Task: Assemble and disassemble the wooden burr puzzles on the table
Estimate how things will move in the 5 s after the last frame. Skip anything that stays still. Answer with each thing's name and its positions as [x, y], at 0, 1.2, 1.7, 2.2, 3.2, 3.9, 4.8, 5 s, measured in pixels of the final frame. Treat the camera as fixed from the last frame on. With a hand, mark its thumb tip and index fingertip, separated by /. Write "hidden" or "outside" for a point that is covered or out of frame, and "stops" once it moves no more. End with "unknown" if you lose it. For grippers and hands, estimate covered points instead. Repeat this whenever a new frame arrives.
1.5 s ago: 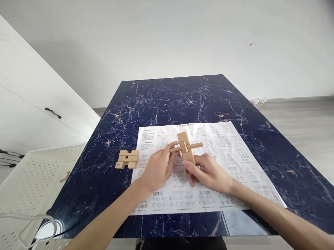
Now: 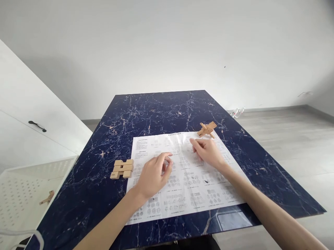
light notched wooden piece marked 1: [123, 168] [123, 166] [175, 161] [172, 165] [172, 164] [172, 164] [168, 167] [172, 167]
light notched wooden piece marked 2: [124, 162] [125, 160] [174, 157] [167, 161] [158, 148] [160, 156] stops
light notched wooden piece marked 3: [121, 174] [123, 172] [178, 167] [174, 169] [177, 168] [183, 142] stops
left hand: [171, 164]/[173, 157] [133, 170]/[122, 163] [185, 168]/[172, 158] [168, 176]/[166, 164] [151, 147]/[156, 148] [155, 154]/[154, 158] [168, 170]/[170, 169] [168, 173]/[172, 167]
right hand: [190, 140]/[197, 154] [180, 154]/[191, 161] [182, 152]/[189, 160] [177, 164]/[179, 163] [180, 168]/[180, 160] [186, 143]/[185, 150] stops

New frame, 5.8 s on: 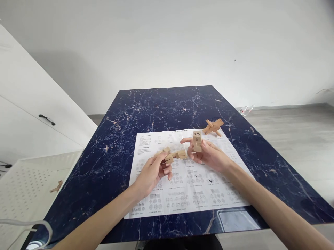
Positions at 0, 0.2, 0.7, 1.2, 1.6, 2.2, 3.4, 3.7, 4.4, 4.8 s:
light notched wooden piece marked 1: [175, 156] [178, 157] [178, 156] [175, 155] [175, 152] [177, 161] [179, 173] [175, 167] [156, 150] [166, 158]
light notched wooden piece marked 2: [164, 151] [164, 151] [164, 151] [164, 151] [164, 151] [164, 151] [164, 151] [164, 151] [164, 151] [183, 168]
light notched wooden piece marked 3: [197, 142] [194, 149] [194, 140] [182, 146] [177, 156] [177, 160] [177, 165] [177, 160] [155, 144] [166, 151]
left hand: [170, 150]/[169, 162] [173, 153]/[176, 160] [180, 161]/[184, 166] [177, 158]/[179, 149] [180, 163]/[176, 145] [182, 167]/[178, 150] [178, 166]/[179, 164] [175, 154]/[178, 161] [152, 140]/[156, 143] [166, 147]/[169, 151]
right hand: [199, 141]/[186, 148] [198, 149]/[187, 158] [197, 140]/[186, 148] [189, 144]/[184, 148] [181, 157]/[182, 158] [179, 159]/[186, 165] [180, 159]/[195, 174] [183, 151]/[194, 173] [179, 159]/[180, 159] [178, 187]/[172, 153]

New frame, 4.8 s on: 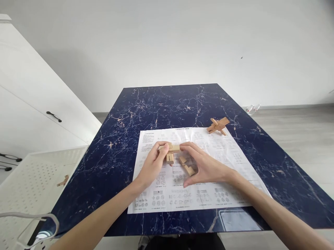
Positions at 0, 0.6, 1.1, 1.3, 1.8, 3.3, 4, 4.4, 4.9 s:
light notched wooden piece marked 1: [170, 155] [168, 146] [174, 154] [176, 156] [180, 160] [182, 165] [183, 170] [179, 159] [182, 166]
light notched wooden piece marked 2: [187, 165] [192, 151] [191, 156] [191, 159] [189, 163] [188, 168] [185, 167] [179, 155] [181, 159]
light notched wooden piece marked 3: [170, 149] [167, 144] [173, 148] [176, 151] [180, 155] [182, 160] [184, 165] [177, 153] [180, 159]
left hand: [170, 144]/[172, 148] [176, 152]/[172, 142] [185, 165]/[176, 143] [187, 169]/[179, 144] [191, 174]/[184, 149] [191, 179]/[188, 154] [190, 183]/[190, 157] [190, 173]/[183, 148] [192, 183]/[189, 156]
right hand: [181, 184]/[176, 151] [188, 160]/[183, 144] [189, 167]/[179, 148] [189, 170]/[178, 152] [188, 177]/[177, 156] [187, 175]/[176, 157] [186, 178]/[176, 158] [185, 156]/[180, 153] [188, 160]/[189, 163]

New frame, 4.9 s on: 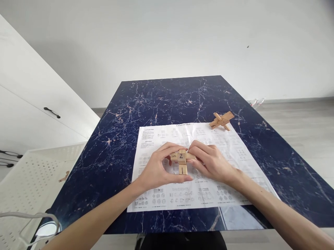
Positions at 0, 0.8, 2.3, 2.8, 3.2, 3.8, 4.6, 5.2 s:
light notched wooden piece marked 1: [183, 163] [181, 160] [232, 141] stops
light notched wooden piece marked 2: [182, 156] [181, 159] [232, 139] stops
light notched wooden piece marked 3: [180, 156] [180, 158] [233, 141] stops
left hand: [194, 182]/[190, 153] [190, 171]/[186, 145] [178, 172]/[181, 164] [139, 184]/[138, 166] [136, 190]/[133, 169] [133, 191]/[133, 170] [130, 192]/[133, 171] [129, 189]/[131, 168]
right hand: [189, 157]/[190, 161] [184, 149]/[197, 163] [244, 148]/[240, 161] [238, 178]/[240, 183] [238, 175]/[236, 175] [241, 179]/[237, 179] [242, 183]/[237, 182] [238, 181]/[235, 183]

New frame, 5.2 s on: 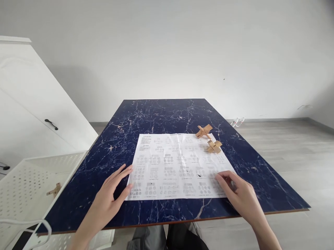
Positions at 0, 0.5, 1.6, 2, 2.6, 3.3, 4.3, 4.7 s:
darker wooden cross puzzle of flat slats: [204, 131] [204, 131] [204, 131] [204, 131] [204, 131] [203, 132] [160, 155] [161, 157]
left hand: [130, 185]/[132, 169] [128, 183]/[130, 166] [127, 185]/[129, 166] [128, 185]/[129, 166] [134, 180]/[134, 162] [152, 142]/[148, 127] [163, 171]/[161, 137] [161, 168]/[164, 141]
right hand: [218, 176]/[218, 181] [216, 176]/[217, 180] [216, 179]/[219, 180] [215, 176]/[218, 179] [214, 175]/[216, 179] [204, 135]/[204, 129] [161, 153]/[162, 155] [166, 155]/[165, 152]

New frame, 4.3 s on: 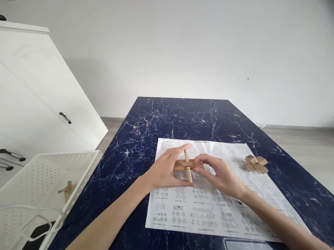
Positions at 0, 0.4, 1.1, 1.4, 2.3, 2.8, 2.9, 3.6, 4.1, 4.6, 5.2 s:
darker wooden cross puzzle of flat slats: [187, 165] [187, 167] [187, 166] [187, 167] [187, 166] [188, 166] [189, 163] [190, 161] [191, 158] [194, 160] [194, 161]
left hand: [196, 189]/[193, 144] [190, 184]/[195, 149] [189, 180]/[195, 149] [188, 180]/[195, 149] [190, 180]/[195, 151] [193, 184]/[194, 148] [194, 182]/[194, 148] [194, 177]/[196, 156] [191, 165]/[191, 144] [197, 171]/[194, 144] [204, 185]/[197, 145]
right hand: [195, 166]/[194, 168] [198, 168]/[195, 163] [197, 168]/[196, 165] [197, 167]/[196, 164] [198, 167]/[198, 164] [199, 166]/[196, 162] [199, 164]/[197, 161] [200, 163]/[199, 160] [204, 159]/[200, 158] [204, 162]/[201, 159] [204, 164]/[205, 163]

